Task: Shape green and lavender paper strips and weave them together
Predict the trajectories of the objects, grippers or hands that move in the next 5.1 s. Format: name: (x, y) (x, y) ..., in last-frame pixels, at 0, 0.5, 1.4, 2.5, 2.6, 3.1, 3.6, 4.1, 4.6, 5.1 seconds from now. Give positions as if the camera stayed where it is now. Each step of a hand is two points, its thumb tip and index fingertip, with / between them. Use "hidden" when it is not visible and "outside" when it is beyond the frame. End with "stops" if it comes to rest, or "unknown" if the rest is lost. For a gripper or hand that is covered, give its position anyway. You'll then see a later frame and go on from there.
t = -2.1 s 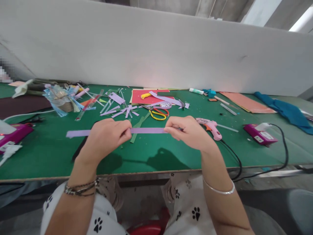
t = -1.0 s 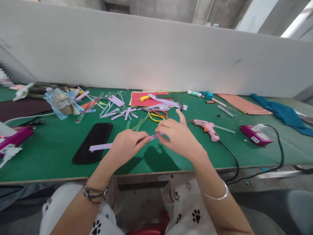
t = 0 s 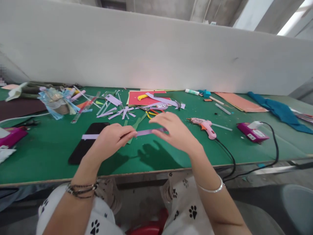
lavender paper strip: (141, 133) (108, 140) (149, 119) (146, 137) (146, 137) (129, 127) (139, 137) (143, 139) (143, 130) (128, 106)
left hand: (135, 131)/(131, 141) (145, 136)/(141, 143) (86, 117)/(88, 121) (146, 138)/(137, 149) (145, 138)/(136, 148) (119, 128)/(116, 137) (134, 138)/(130, 145) (140, 138)/(135, 147) (117, 127)/(115, 134) (126, 131)/(129, 128)
right hand: (156, 129)/(154, 128) (149, 139)/(157, 145) (182, 125)/(186, 132) (150, 136)/(150, 142) (151, 135)/(151, 141) (178, 119)/(177, 123) (148, 136)/(150, 139) (143, 140)/(150, 145) (167, 129)/(174, 137) (161, 126)/(163, 132)

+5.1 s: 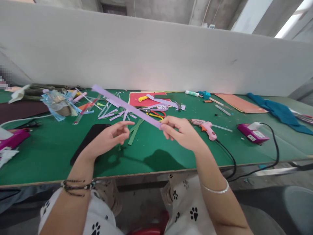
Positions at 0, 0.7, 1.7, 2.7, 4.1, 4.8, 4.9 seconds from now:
lavender paper strip: (130, 108) (124, 146) (146, 159) (141, 166) (145, 176) (149, 165) (149, 167)
left hand: (127, 133)/(130, 129) (101, 133)/(108, 138) (154, 150)/(147, 151) (143, 135)/(144, 142) (140, 130)/(139, 145) (144, 131)/(139, 145) (143, 131)/(139, 145)
right hand: (162, 127)/(164, 133) (145, 160)/(154, 164) (145, 135)/(147, 135) (146, 137)/(154, 147) (141, 134)/(146, 144) (144, 129)/(149, 138) (143, 131)/(148, 139)

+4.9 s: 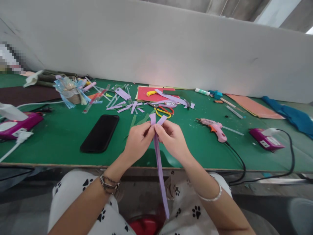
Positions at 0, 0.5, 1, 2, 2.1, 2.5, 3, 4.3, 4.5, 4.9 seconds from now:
lavender paper strip: (159, 162) (154, 144) (156, 157) (148, 154) (148, 154) (150, 132) (152, 144) (156, 135) (155, 134) (159, 137)
lavender paper strip: (153, 119) (145, 118) (151, 115) (150, 111) (146, 113) (140, 110) (153, 107) (142, 107) (141, 109) (148, 116)
left hand: (155, 125)/(150, 139) (150, 123)/(151, 135) (153, 125)/(148, 139) (152, 123)/(147, 140) (151, 122)/(147, 140) (150, 119)/(148, 132) (154, 126)/(146, 137) (151, 124)/(147, 139) (152, 124)/(148, 137) (155, 126)/(150, 139)

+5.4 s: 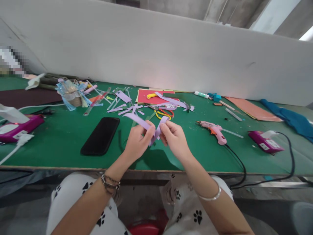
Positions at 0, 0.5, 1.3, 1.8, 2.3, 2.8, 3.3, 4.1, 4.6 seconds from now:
lavender paper strip: (159, 129) (160, 124) (164, 122) (165, 123) (162, 124) (163, 124) (159, 123) (159, 122) (162, 123)
lavender paper strip: (138, 120) (146, 118) (150, 118) (151, 117) (144, 116) (145, 117) (145, 114) (144, 109) (142, 107)
left hand: (153, 127)/(151, 137) (154, 128)/(149, 140) (155, 128)/(149, 140) (156, 128)/(150, 140) (148, 123)/(145, 137) (154, 128)/(148, 140) (149, 126)/(145, 139) (151, 126)/(147, 141) (155, 127)/(152, 139)
right hand: (159, 123)/(165, 136) (155, 127)/(162, 137) (156, 126)/(162, 137) (157, 124)/(163, 136) (156, 126)/(161, 138) (154, 127)/(158, 135) (154, 129)/(160, 138) (154, 127)/(160, 139) (157, 126)/(161, 136)

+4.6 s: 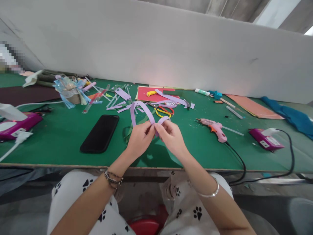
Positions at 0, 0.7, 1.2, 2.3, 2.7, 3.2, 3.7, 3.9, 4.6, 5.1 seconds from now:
lavender paper strip: (162, 121) (163, 125) (174, 121) (168, 128) (151, 120) (151, 124) (164, 140) (162, 139) (166, 147) (165, 144)
lavender paper strip: (142, 104) (135, 106) (153, 114) (146, 116) stops
left hand: (155, 125)/(152, 136) (141, 114)/(140, 129) (153, 134)/(151, 114) (163, 133)/(165, 139) (153, 119)/(159, 124) (161, 130)/(163, 122) (161, 139)/(161, 145) (158, 138)/(161, 141) (159, 140)/(156, 143) (156, 139)/(155, 137)
right hand: (157, 123)/(161, 133) (165, 117)/(167, 129) (172, 130)/(178, 137) (194, 108)/(182, 113) (149, 136)/(147, 139) (150, 133)/(149, 138) (164, 134)/(162, 132) (165, 140)/(170, 143) (158, 142)/(162, 144) (159, 139)/(161, 143)

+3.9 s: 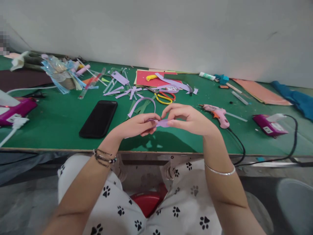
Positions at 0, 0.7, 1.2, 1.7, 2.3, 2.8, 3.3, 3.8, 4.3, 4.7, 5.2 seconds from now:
lavender paper strip: (163, 123) (167, 132) (166, 129) (163, 117) (170, 129) (171, 130) (167, 133) (166, 129) (167, 131) (160, 123) (158, 115)
left hand: (158, 123)/(161, 126) (159, 125)/(157, 128) (156, 124)/(155, 122) (152, 114)/(150, 118) (155, 114)/(158, 122) (157, 115)/(156, 119) (159, 113)/(158, 114) (159, 111)/(158, 110) (157, 107)/(157, 108) (148, 103)/(151, 106) (144, 101)/(146, 105)
right hand: (166, 124)/(171, 128) (159, 127)/(162, 129) (159, 124)/(161, 128) (164, 117)/(167, 122) (164, 122)/(167, 126) (163, 120)/(166, 124) (161, 119)/(164, 123) (159, 122)/(166, 123) (158, 121)/(161, 126) (160, 123)/(162, 128) (159, 119)/(162, 124)

